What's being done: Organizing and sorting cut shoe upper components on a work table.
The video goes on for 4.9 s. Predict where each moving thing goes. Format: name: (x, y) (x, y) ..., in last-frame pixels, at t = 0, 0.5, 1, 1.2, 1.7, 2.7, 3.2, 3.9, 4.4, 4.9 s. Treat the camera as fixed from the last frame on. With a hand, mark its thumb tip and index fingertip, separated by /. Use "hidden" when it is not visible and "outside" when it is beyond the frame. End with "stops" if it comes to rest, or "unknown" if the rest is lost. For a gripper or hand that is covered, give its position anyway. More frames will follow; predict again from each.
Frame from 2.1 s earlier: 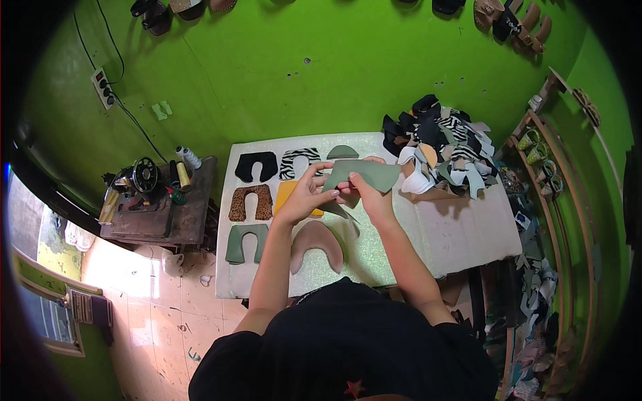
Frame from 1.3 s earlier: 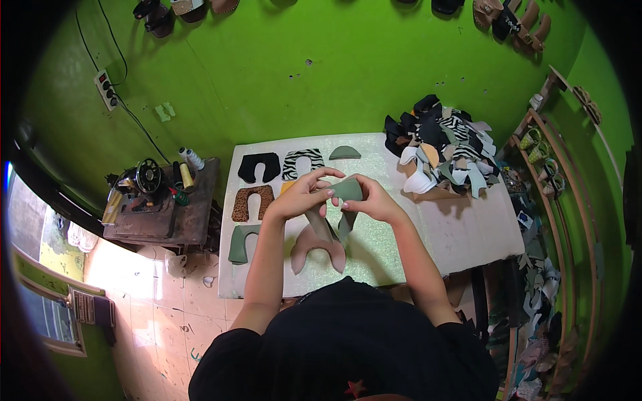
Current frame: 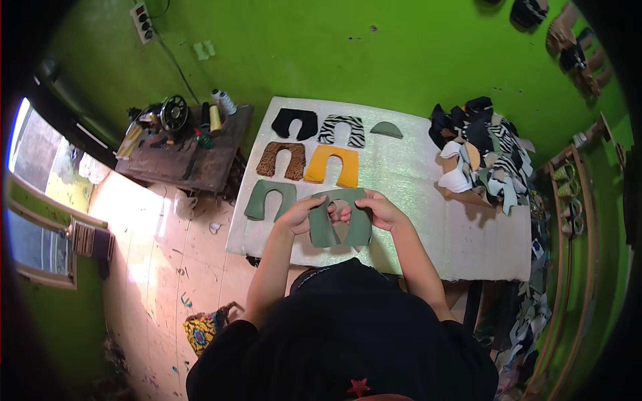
green U-shaped shoe upper: (340, 196) (299, 195) (274, 190) stops
left hand: (325, 198)/(335, 202) (284, 214)/(290, 209) (255, 201)/(254, 197) (254, 202)/(252, 195) (265, 210)/(255, 193) (334, 211)/(331, 194) (411, 207)/(415, 196) (439, 141)/(433, 142) (436, 136)/(433, 137) (438, 133)/(438, 136)
right hand: (356, 201)/(347, 196) (313, 193)/(308, 194) (289, 197)/(297, 193) (287, 198)/(298, 190) (296, 207)/(304, 196) (372, 207)/(373, 205) (455, 214)/(455, 212) (484, 178)/(484, 175) (449, 148)/(452, 141) (491, 132)/(489, 130)

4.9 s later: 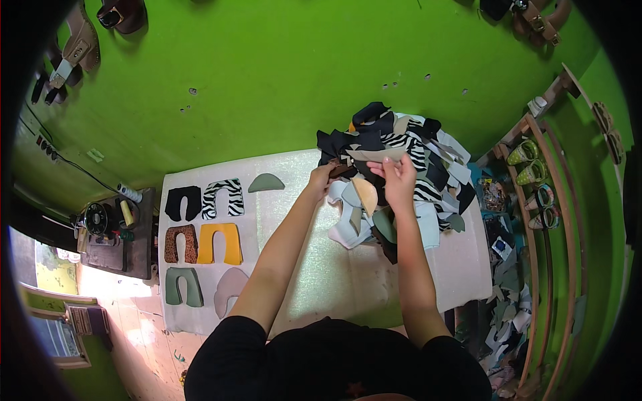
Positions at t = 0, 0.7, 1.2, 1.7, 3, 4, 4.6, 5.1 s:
leopard-print U-shaped shoe upper: (341, 170) (339, 171) (348, 167) (374, 198) (376, 195) (368, 223) (321, 247) (304, 254)
beige fabric strip: (377, 154) (439, 151) hidden hidden hidden hidden hidden hidden
bunch of black and brown fabric pieces: hidden hidden hidden hidden (361, 115) (350, 156) stops
black fabric piece: hidden hidden (378, 159) (378, 159) (447, 177) (447, 200) hidden hidden
left hand: (333, 163)/(336, 165) (332, 163)/(328, 164) (346, 162)/(338, 161) (388, 223)/(381, 218) (356, 114)/(349, 111) (362, 219)/(370, 215) (299, 245)/(317, 251) (294, 264)/(293, 258)
right hand: (385, 157)/(382, 153) (378, 201)/(382, 194) (382, 200)/(384, 192) (394, 196)/(391, 194) (455, 173)/(459, 167) (391, 203)/(401, 196) (356, 243)/(355, 234) (324, 262)/(324, 245)

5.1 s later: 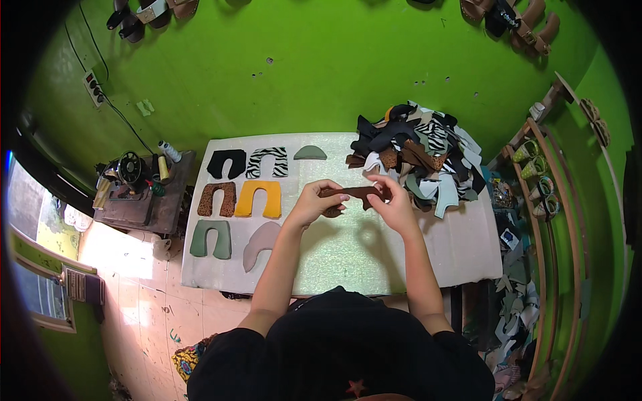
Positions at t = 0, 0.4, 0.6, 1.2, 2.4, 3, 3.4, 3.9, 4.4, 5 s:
leopard-print U-shaped shoe upper: (351, 193) (321, 203) (310, 201) (265, 198) (222, 188) stops
left hand: (345, 195)/(343, 194) (315, 206)/(317, 201) (300, 205)/(304, 195) (247, 203)/(254, 204) (208, 198)/(208, 196) (207, 200)/(206, 195) (219, 200)/(222, 190) (220, 203)/(223, 189) (279, 217)/(284, 211) (359, 201)/(364, 194)
right hand: (370, 196)/(371, 181) (338, 200)/(344, 201) (325, 202)/(330, 202) (282, 203)/(280, 206) (231, 195)/(233, 189) (231, 207)/(233, 201) (232, 202)/(232, 193) (231, 214)/(229, 199) (321, 234)/(327, 222) (400, 196)/(407, 185)

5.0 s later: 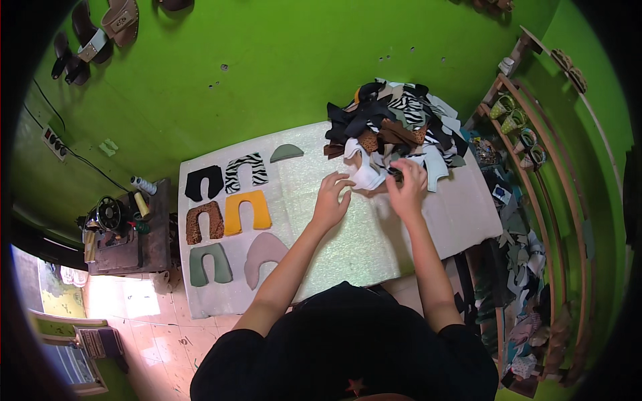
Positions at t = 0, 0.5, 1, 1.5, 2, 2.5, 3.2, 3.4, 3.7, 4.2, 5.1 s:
leopard-print U-shaped shoe upper: (400, 132) (400, 132) (391, 142) (394, 147) (411, 142) (410, 142) (379, 149) (359, 155) (336, 176) (293, 200) (216, 223)
dark navy fabric piece: hidden hidden hidden (421, 137) (427, 96) (427, 92) hidden hidden hidden hidden hidden
left hand: (349, 192)/(353, 185) (398, 161)/(392, 140) (388, 165)/(384, 151) (387, 159)/(383, 144) (417, 147)/(412, 125) (418, 147)/(409, 131) (369, 175)/(382, 155) (330, 180)/(356, 162) (319, 187)/(333, 177) (281, 199)/(291, 194) (206, 236)/(204, 233)
right hand: (390, 179)/(394, 167) (406, 142)/(407, 132) (408, 136)/(408, 135) (410, 143)/(409, 140) (433, 104)/(436, 94) (425, 106)/(422, 92) (402, 135)/(405, 132) (390, 149)/(391, 147) (364, 183)/(365, 175) (313, 203)/(312, 201) (236, 218)/(235, 207)

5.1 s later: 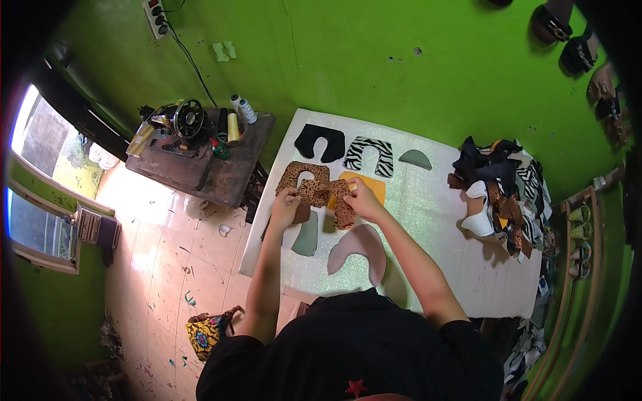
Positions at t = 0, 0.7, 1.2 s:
leopard-print U-shaped shoe upper: (320, 190) (305, 169) (307, 170)
left hand: (299, 198)/(297, 192) (282, 185)/(287, 175) (287, 189)/(289, 176)
right hand: (343, 196)/(347, 184) (322, 184)/(320, 175) (321, 188)/(321, 182)

